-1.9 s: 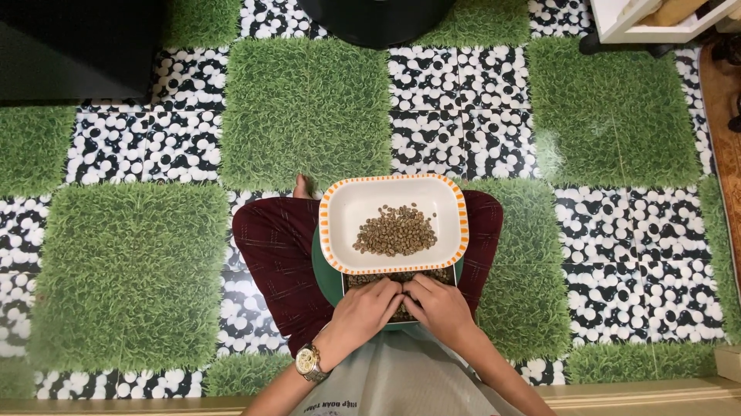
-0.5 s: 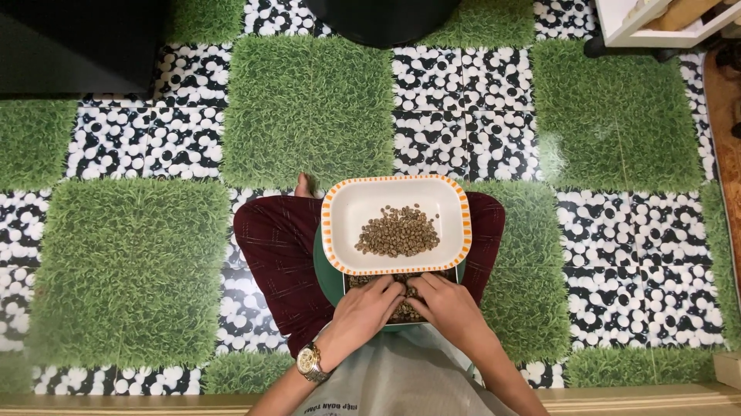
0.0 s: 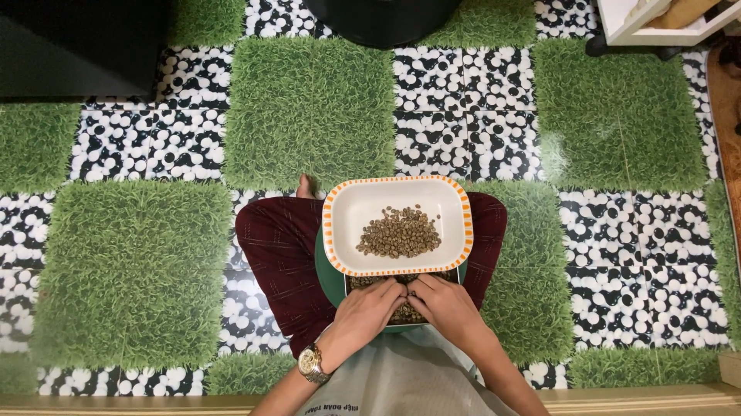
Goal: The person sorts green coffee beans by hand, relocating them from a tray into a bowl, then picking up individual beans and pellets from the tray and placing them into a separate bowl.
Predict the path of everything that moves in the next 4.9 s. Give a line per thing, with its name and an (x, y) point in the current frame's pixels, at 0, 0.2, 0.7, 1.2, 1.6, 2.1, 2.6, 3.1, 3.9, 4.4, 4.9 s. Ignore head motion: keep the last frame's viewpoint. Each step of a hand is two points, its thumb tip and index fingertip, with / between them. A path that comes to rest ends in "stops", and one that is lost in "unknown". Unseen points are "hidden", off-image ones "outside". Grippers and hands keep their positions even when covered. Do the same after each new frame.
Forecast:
left hand: (403, 298)/(397, 297) (404, 297)/(397, 297) (401, 296)/(400, 289) (397, 273)/(394, 270) (317, 227)/(316, 216) (341, 241)/(323, 217) (345, 255)/(323, 228) (350, 255)/(324, 228) (354, 250)/(326, 223) (348, 232)/(334, 210) (352, 240)/(336, 212)
right hand: (411, 300)/(414, 294) (411, 299)/(415, 294) (417, 259)/(415, 253) (453, 239)/(457, 224) (485, 211)/(463, 205) (462, 216)/(449, 207) (455, 220)/(444, 209) (452, 224)/(440, 218) (449, 227)/(443, 217) (452, 238)/(454, 225) (379, 386)/(378, 370)

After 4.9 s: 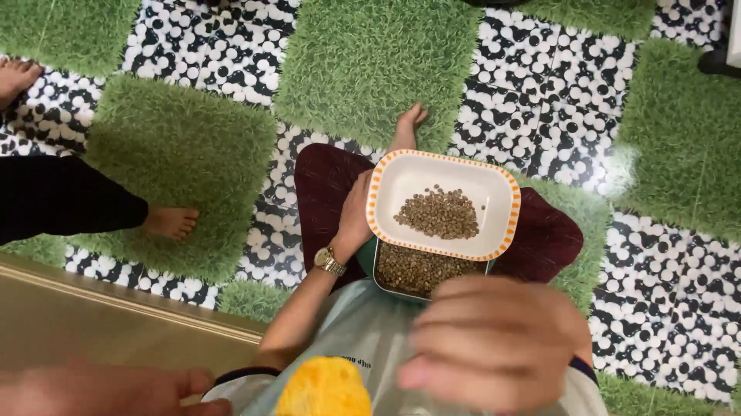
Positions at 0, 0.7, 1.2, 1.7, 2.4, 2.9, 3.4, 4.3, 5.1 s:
yellow chip: (324, 391) (410, 376) (474, 386) (471, 390) hidden hidden hidden hidden hidden
left hand: (390, 205)/(381, 172) (391, 208)/(383, 173) (391, 208)/(385, 176) (364, 219)/(361, 227) (415, 276)/(421, 269) (418, 280)/(423, 275) (410, 282)/(422, 278) (429, 232)/(430, 230) (426, 277)/(415, 272)
right hand: (415, 376)/(418, 360) (456, 386)/(450, 380) (514, 392)/(505, 388) (455, 318)/(464, 310) (436, 280)/(442, 272) (435, 281)/(442, 275) (436, 280)/(443, 275) (454, 241)/(460, 239) (434, 277)/(440, 272)

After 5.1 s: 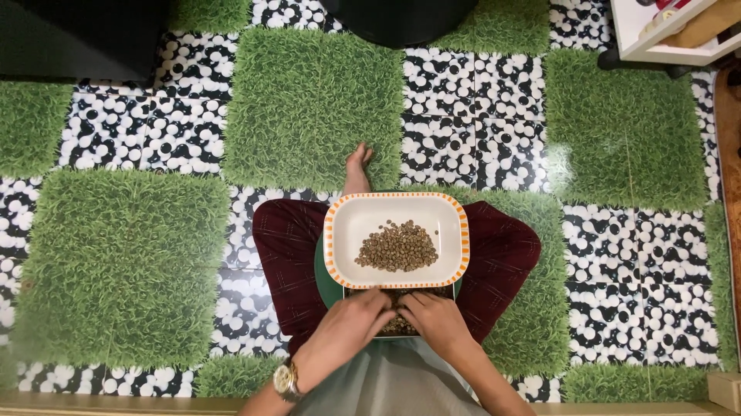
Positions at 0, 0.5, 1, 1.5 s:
left hand: (392, 314)/(382, 311) (386, 318)/(383, 311) (378, 318)/(383, 313) (372, 322)/(383, 314)
right hand: (402, 311)/(407, 304) (403, 310)/(409, 305) (411, 307)/(415, 300) (411, 265)/(415, 260)

